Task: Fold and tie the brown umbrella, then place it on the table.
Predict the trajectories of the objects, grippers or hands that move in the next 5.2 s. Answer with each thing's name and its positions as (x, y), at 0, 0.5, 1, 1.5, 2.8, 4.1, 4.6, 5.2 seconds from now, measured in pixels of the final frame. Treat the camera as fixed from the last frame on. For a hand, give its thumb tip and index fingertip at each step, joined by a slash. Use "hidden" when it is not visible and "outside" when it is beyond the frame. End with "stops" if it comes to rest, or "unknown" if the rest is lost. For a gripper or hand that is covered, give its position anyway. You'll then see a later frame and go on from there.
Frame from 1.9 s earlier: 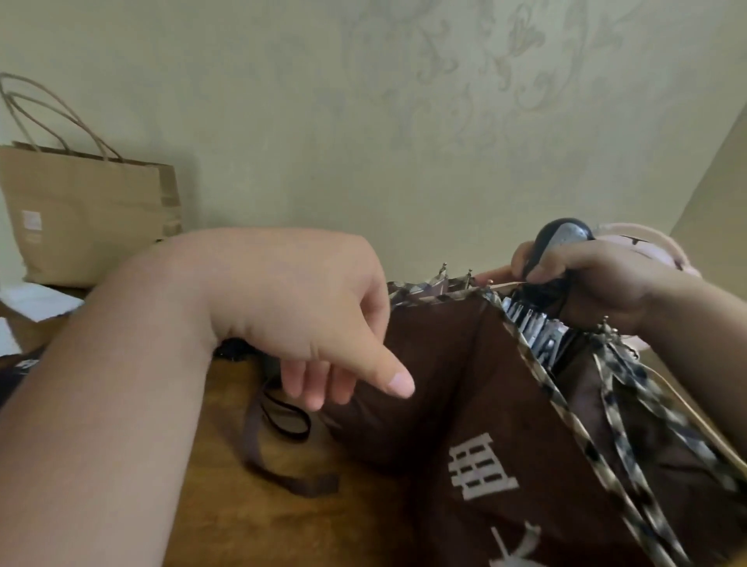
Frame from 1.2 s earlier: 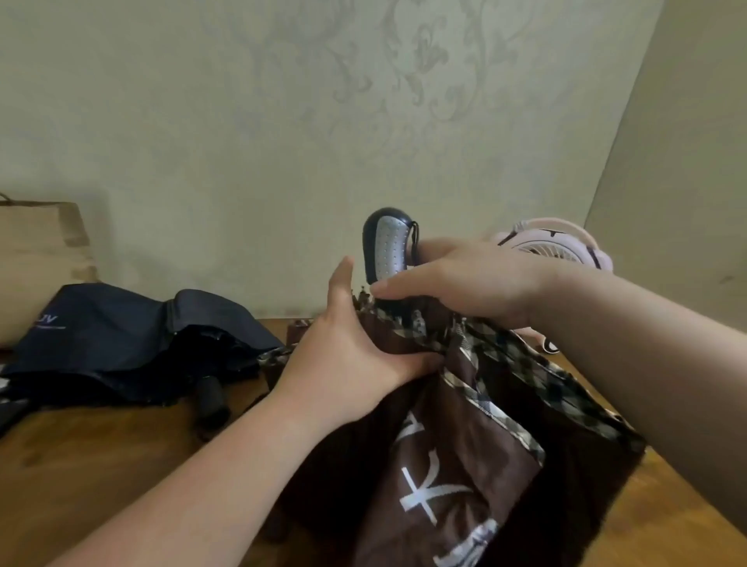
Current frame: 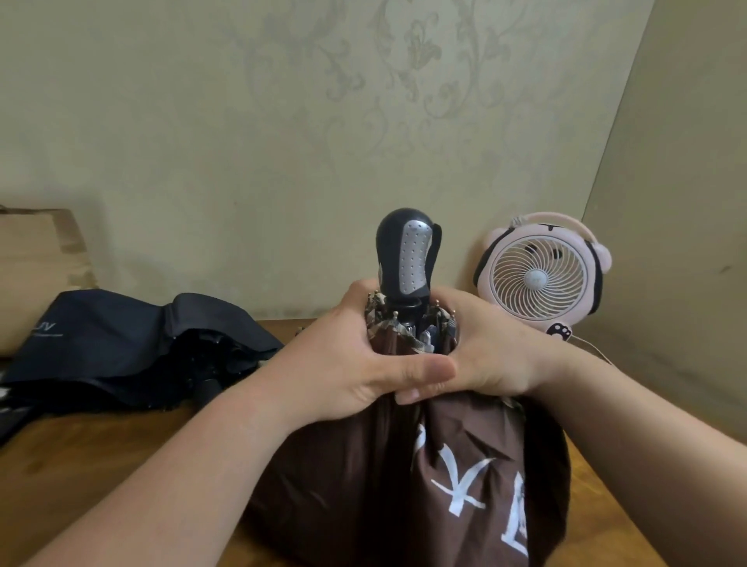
brown folding umbrella: (406, 421) (415, 422) (399, 421) (382, 426) (353, 402) (293, 399) (401, 397) (366, 410)
left hand: (461, 378)/(407, 284) (428, 403)/(417, 288) (420, 357)/(397, 303) (398, 352)/(386, 311) (374, 324)/(357, 296) (405, 433)/(411, 347) (365, 358)/(300, 293) (342, 413)/(323, 357)
right hand: (410, 391)/(390, 322) (406, 379)/(388, 319) (410, 332)/(445, 283) (484, 373)/(464, 366) (479, 344)/(506, 369) (437, 434)/(437, 419) unknown

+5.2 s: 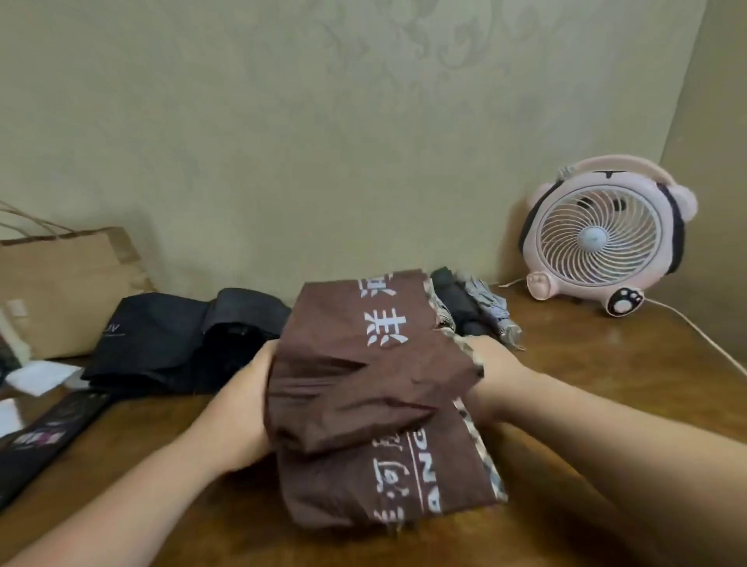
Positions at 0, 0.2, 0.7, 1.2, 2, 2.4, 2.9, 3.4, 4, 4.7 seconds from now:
brown folding umbrella: (373, 397) (364, 386) (354, 363) (355, 376) (357, 433) (365, 411) (347, 407) (363, 413) (362, 416) (346, 420)
left hand: (338, 403)/(325, 347) (330, 407)/(322, 364) (328, 356)/(300, 299) (310, 316)/(298, 312) (312, 494)/(328, 448) (306, 335)/(305, 351) (332, 383)/(295, 336) (327, 390)/(318, 341) (319, 453)/(301, 397) (320, 511)/(330, 421)
right hand: (431, 391)/(436, 377) (419, 376)/(417, 363) (411, 380)/(398, 359) (430, 413)/(396, 367) (376, 498)/(339, 372) (405, 337)/(414, 291) (355, 393)/(356, 351) (380, 385)/(372, 355) (368, 402)/(375, 342) (345, 395)/(348, 354)

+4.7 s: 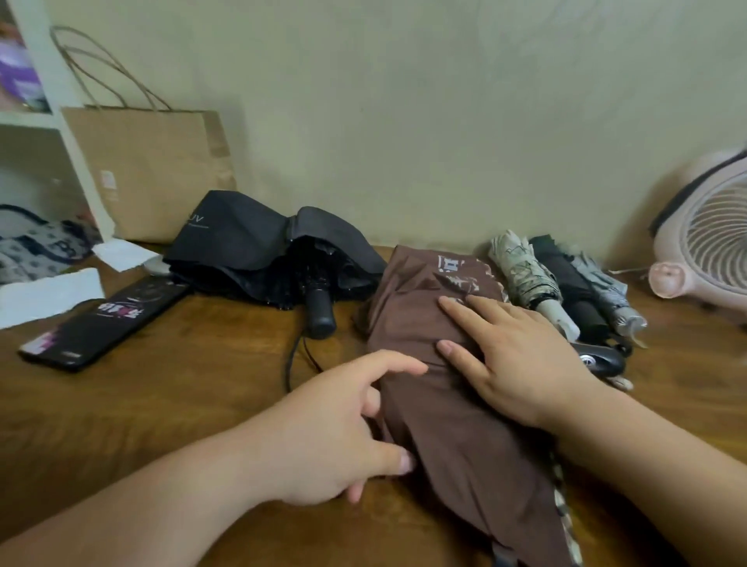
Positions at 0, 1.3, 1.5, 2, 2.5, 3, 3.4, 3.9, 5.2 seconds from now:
brown folding umbrella: (444, 368) (456, 382) (454, 392) (474, 401) (463, 400) (459, 401) (460, 402) (466, 402) (467, 374)
left hand: (410, 460)/(434, 364) (398, 483)/(407, 430) (387, 475)/(412, 417) (394, 481)/(426, 404) (380, 484)/(409, 452) (417, 469)/(405, 478) (406, 496)/(389, 496) (443, 518)/(485, 470) (435, 427)/(451, 419)
right hand: (445, 341)/(443, 299) (390, 284)/(402, 274) (523, 313)/(527, 304) (563, 563)/(574, 483) outside/(571, 550) (564, 561)/(558, 519) outside outside (516, 519)/(487, 389)

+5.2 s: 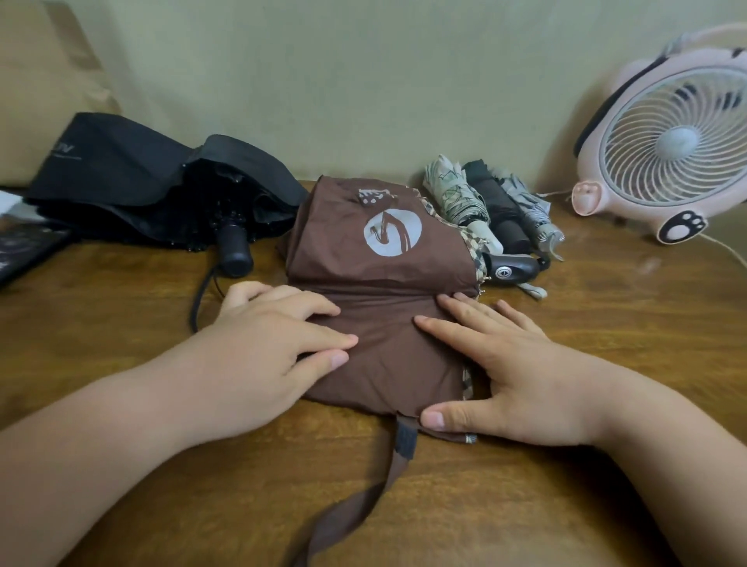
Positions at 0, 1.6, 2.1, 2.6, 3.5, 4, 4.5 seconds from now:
brown folding umbrella: (385, 292) hidden (370, 292) (371, 283) (379, 278) (370, 278) (394, 280)

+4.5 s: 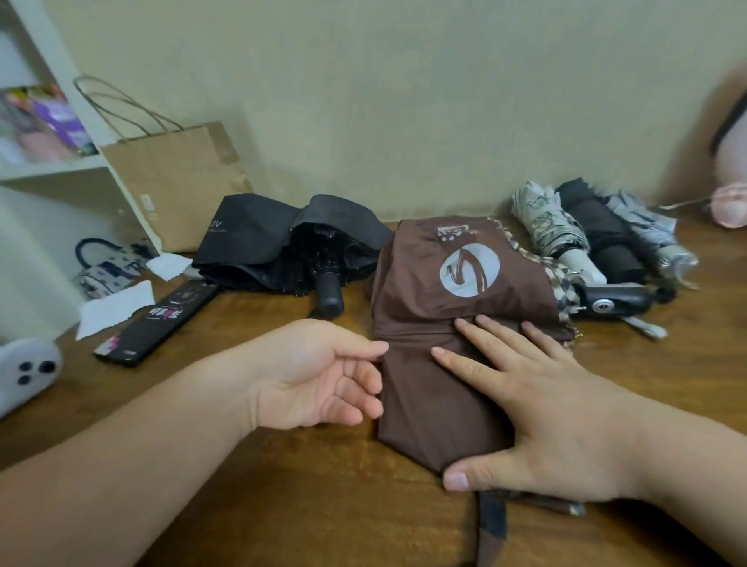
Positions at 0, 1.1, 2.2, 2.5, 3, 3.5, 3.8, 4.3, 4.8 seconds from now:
brown folding umbrella: (467, 325) (481, 328) (477, 332) (483, 332) (480, 335) (482, 343) (480, 339) (476, 326) (476, 331)
left hand: (391, 356)/(389, 389) (410, 449)/(429, 383) (414, 386)/(394, 326) (415, 416)/(395, 343) (400, 388)/(402, 384) (408, 427)/(425, 346) (483, 391)/(502, 366) (508, 452)/(520, 367) (458, 414)/(487, 364)
right hand: (447, 487)/(429, 337) (459, 487)/(440, 333) (488, 480)/(486, 381) (572, 459)/(628, 428) (561, 463)/(628, 484) (550, 440)/(679, 520) (564, 452)/(643, 501) (502, 348)/(491, 332) (518, 411)/(509, 332)

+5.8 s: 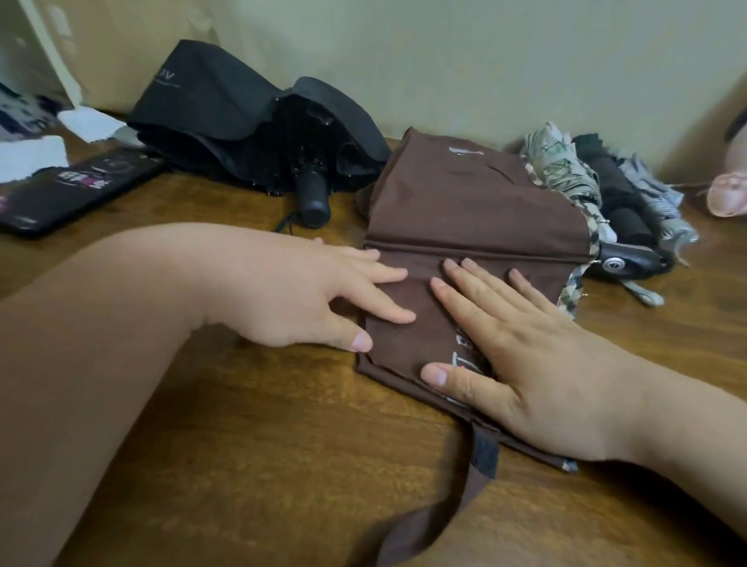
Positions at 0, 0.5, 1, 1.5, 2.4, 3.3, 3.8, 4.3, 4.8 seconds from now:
brown folding umbrella: (473, 257) (479, 255) (491, 253) (503, 260) stops
left hand: (375, 341)/(427, 321) (365, 287)/(385, 290) (376, 287)/(382, 251) (353, 322)/(398, 236) (391, 347)/(422, 252) (404, 348)/(395, 268) (406, 365)/(411, 282) (393, 361)/(397, 287) (404, 344)/(412, 345)
right hand: (439, 372)/(431, 267) (439, 374)/(422, 269) (448, 378)/(426, 267) (450, 381)/(430, 272) (439, 378)/(433, 275) (449, 392)/(434, 273) (461, 392)/(440, 273) (463, 393)/(440, 274) (466, 400)/(444, 279)

